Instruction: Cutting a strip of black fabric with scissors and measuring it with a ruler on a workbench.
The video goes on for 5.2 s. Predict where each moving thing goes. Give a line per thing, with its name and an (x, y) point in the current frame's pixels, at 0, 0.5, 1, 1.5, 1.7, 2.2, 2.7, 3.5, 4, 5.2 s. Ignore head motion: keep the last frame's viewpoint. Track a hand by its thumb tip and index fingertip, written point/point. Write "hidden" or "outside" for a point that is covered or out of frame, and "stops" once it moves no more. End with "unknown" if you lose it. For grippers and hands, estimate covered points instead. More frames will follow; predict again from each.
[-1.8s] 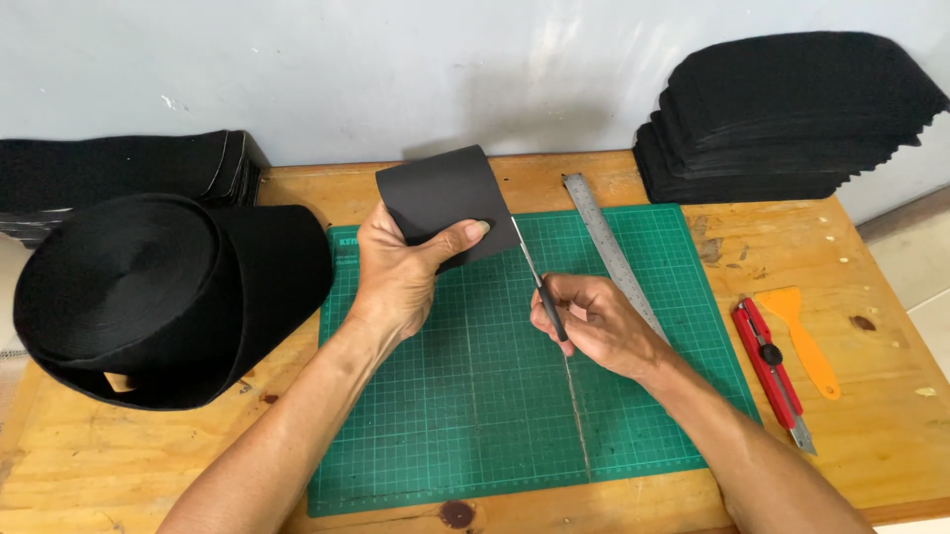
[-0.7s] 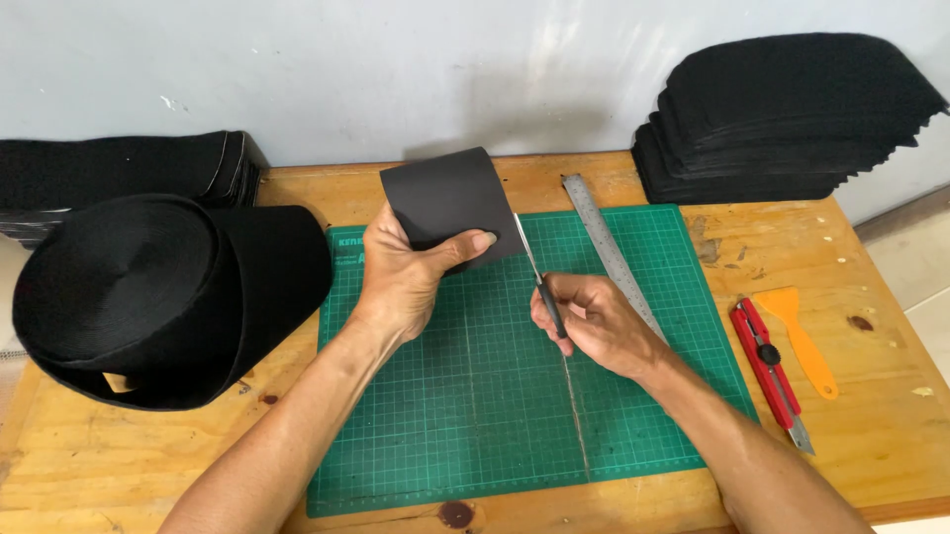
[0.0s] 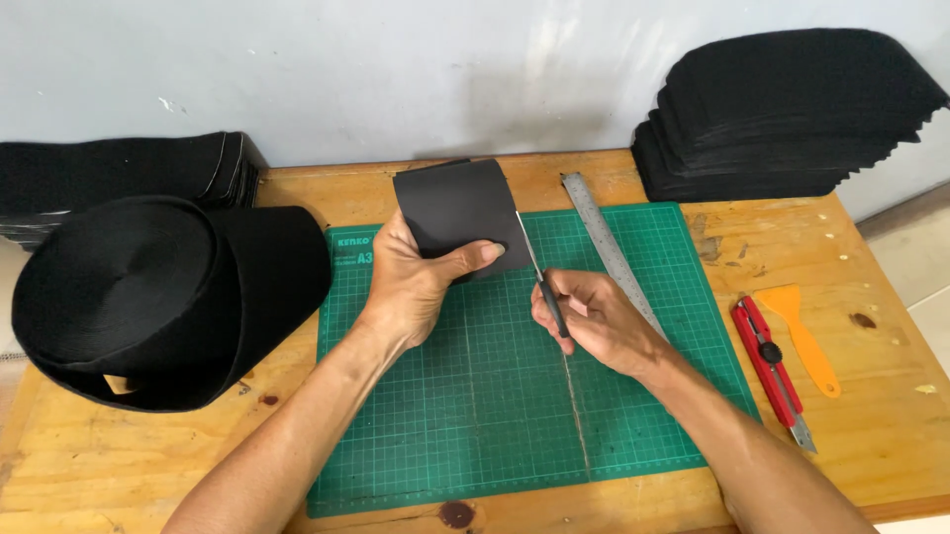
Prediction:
black fabric strip: (462, 214) (482, 227) (446, 199) (442, 201) (450, 208) (451, 213) (460, 219) (460, 217) (471, 221) (457, 219)
black-handled scissors: (542, 279) (586, 244) (568, 256) (539, 288) (539, 282) stops
left hand: (498, 251)/(463, 197) (517, 269)/(484, 221) (474, 219)/(445, 194) (466, 210)/(435, 185) (474, 214)/(446, 188) (474, 221)/(447, 193) (488, 231)/(460, 203) (491, 237)/(462, 206) (495, 243)/(467, 213) (484, 233)/(454, 203)
right hand: (533, 309)/(544, 329) (557, 270)/(563, 266) (545, 283)/(547, 288) (530, 322)/(540, 330) (529, 311)/(544, 331) (528, 310)/(547, 334) (532, 312)/(547, 327) (525, 308)/(543, 331) stops

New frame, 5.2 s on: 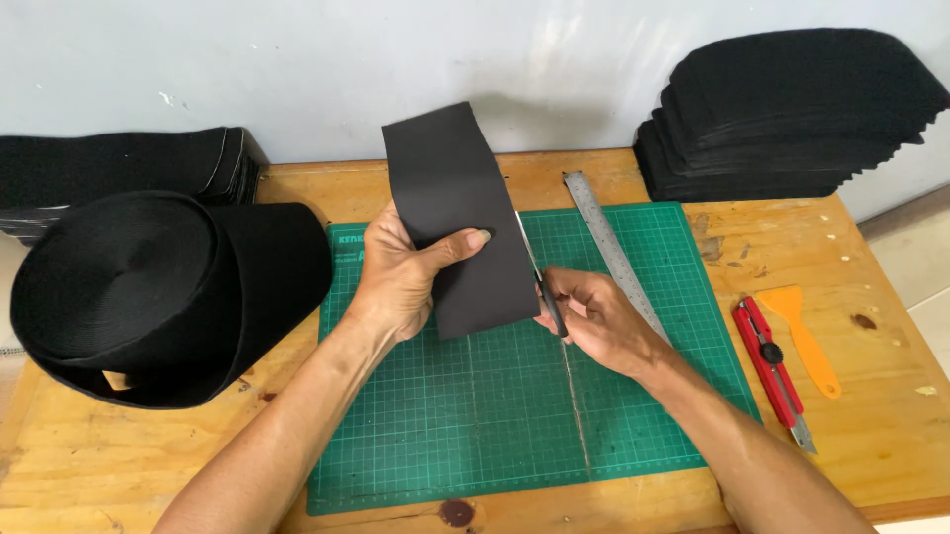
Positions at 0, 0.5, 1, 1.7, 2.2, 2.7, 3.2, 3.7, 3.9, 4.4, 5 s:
black-handled scissors: (540, 277) (540, 277) (571, 250) (554, 270) (537, 290) (536, 289) (537, 285) (536, 286) (534, 280) (535, 280) (539, 288)
left hand: (486, 231)/(456, 201) (493, 240)/(465, 208) (490, 235)/(463, 205) (471, 218)/(445, 199) (469, 218)/(447, 196) (477, 222)/(455, 197) (483, 230)/(461, 205) (483, 232)/(461, 205) (488, 237)/(465, 210) (490, 240)/(468, 213) (478, 228)/(458, 206)
right hand: (528, 304)/(549, 331) (530, 306)/(550, 332) (555, 270)/(550, 291) (542, 295)/(548, 302) (538, 320)/(545, 330) (533, 316)/(547, 334) (529, 313)/(543, 333) (531, 309)/(544, 329) (527, 305)/(544, 330) (527, 306)/(545, 327) (529, 313)/(542, 331)

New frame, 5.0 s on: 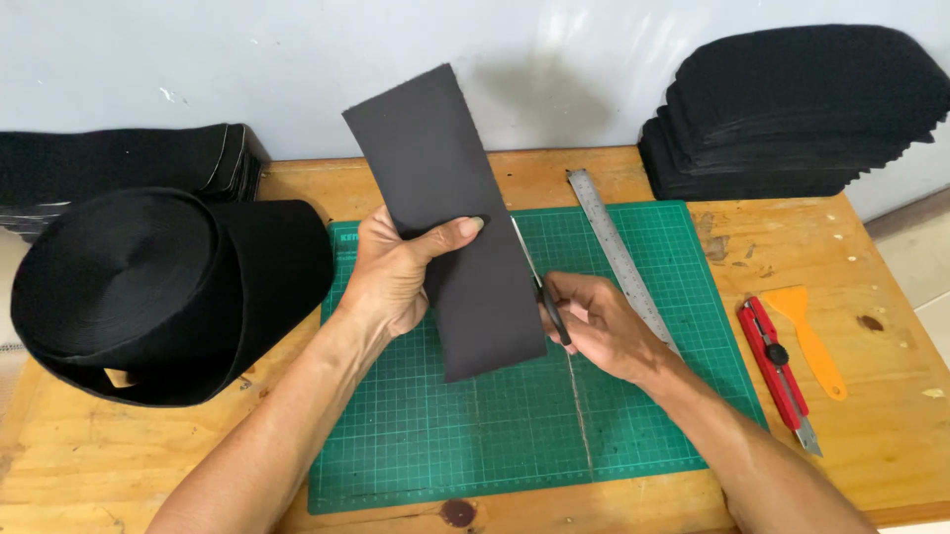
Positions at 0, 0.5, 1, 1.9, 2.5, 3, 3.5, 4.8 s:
black fabric strip: (451, 217) (448, 217) (455, 225) (455, 261) (464, 264) (465, 271) stops
black-handled scissors: (542, 286) (539, 284) (568, 262) (534, 290) stops
right hand: (532, 311)/(545, 329) (530, 310)/(547, 333) (560, 284)/(545, 294) (529, 316)/(544, 324) (525, 313)/(543, 332) stops

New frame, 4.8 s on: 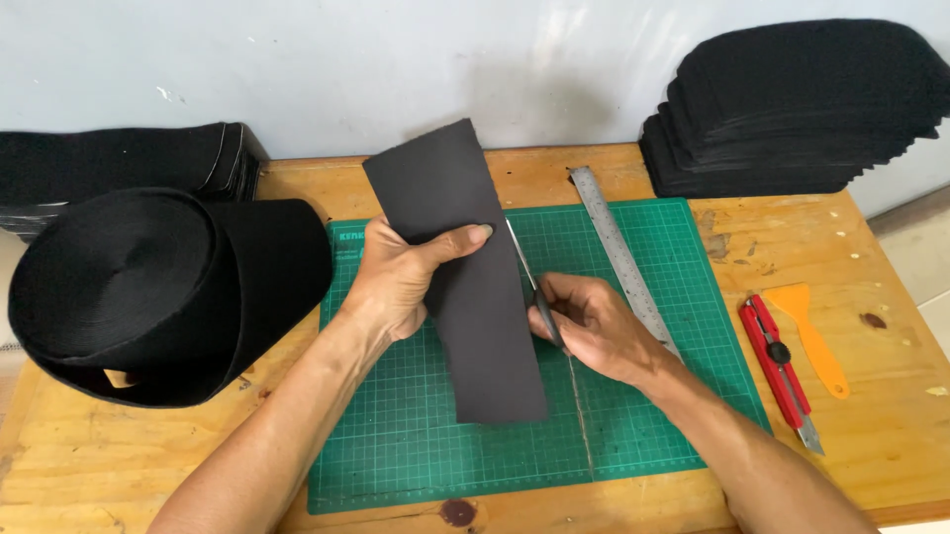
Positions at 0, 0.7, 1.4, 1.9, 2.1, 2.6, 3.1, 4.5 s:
black fabric strip: (468, 273) (470, 274) (471, 289) (481, 302) stops
black-handled scissors: (537, 291) (548, 280) (554, 272) (537, 292) stops
right hand: (521, 314)/(542, 332) (529, 302)/(541, 328) (536, 294)/(542, 310) (527, 313)/(542, 334) (527, 311)/(547, 333) (527, 309)/(549, 329) (526, 309)/(546, 329) (524, 311)/(547, 337)

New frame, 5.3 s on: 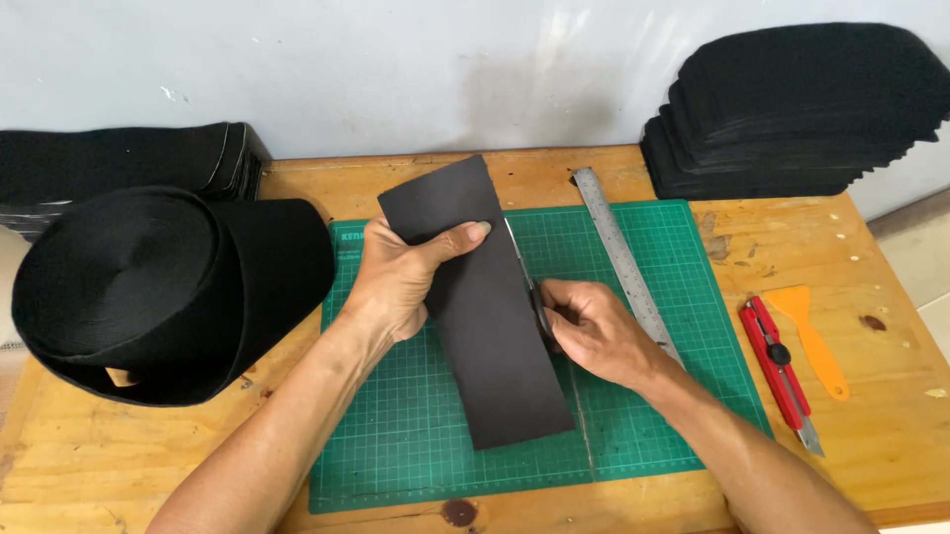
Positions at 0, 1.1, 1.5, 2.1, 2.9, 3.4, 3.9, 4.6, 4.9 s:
black fabric strip: (479, 300) (483, 320) (483, 332) (499, 345) (498, 342) (501, 348) (500, 356) (497, 368) (497, 360)
left hand: (491, 228)/(468, 211) (479, 221)/(459, 208) (486, 224)/(464, 212) (502, 238)/(479, 227) (499, 242)/(476, 228) (508, 250)/(487, 240) (508, 249)/(486, 247) stops

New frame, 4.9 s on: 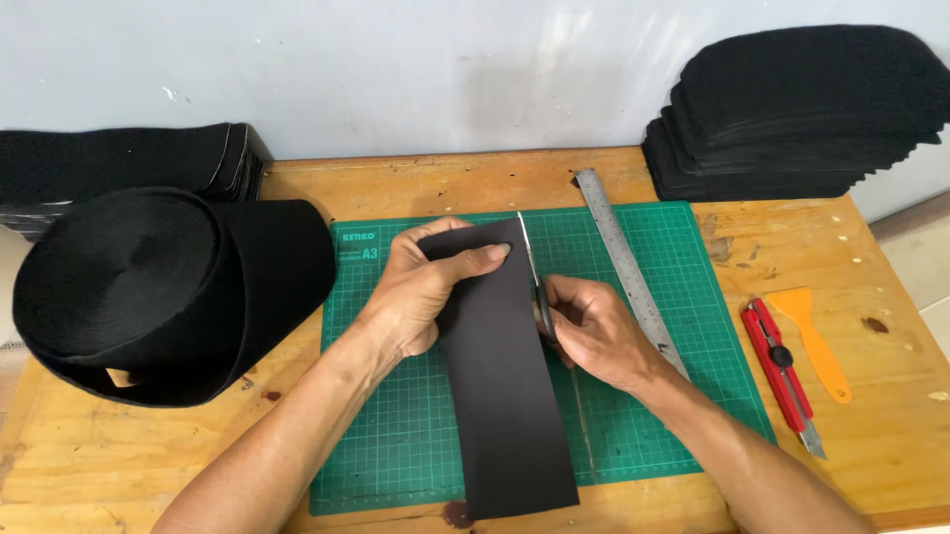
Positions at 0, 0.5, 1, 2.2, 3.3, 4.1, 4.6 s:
black fabric strip: (499, 362) (493, 334) (512, 353) (507, 353) (499, 377) (480, 365) (445, 349)
black-handled scissors: (539, 283) (552, 274) (541, 302) (536, 295) (564, 268) (597, 238) (559, 262)
left hand: (512, 252)/(492, 249) (482, 225)/(467, 217) (474, 210)/(471, 214) (497, 233)/(481, 219) (508, 251)/(507, 248) (519, 290)/(519, 276) (480, 267)/(479, 236)
right hand: (526, 307)/(545, 331) (536, 297)/(552, 325) (527, 334)/(542, 321) (525, 316)/(544, 341) (540, 291)/(549, 271) (571, 256)/(605, 237) (542, 296)/(570, 262)

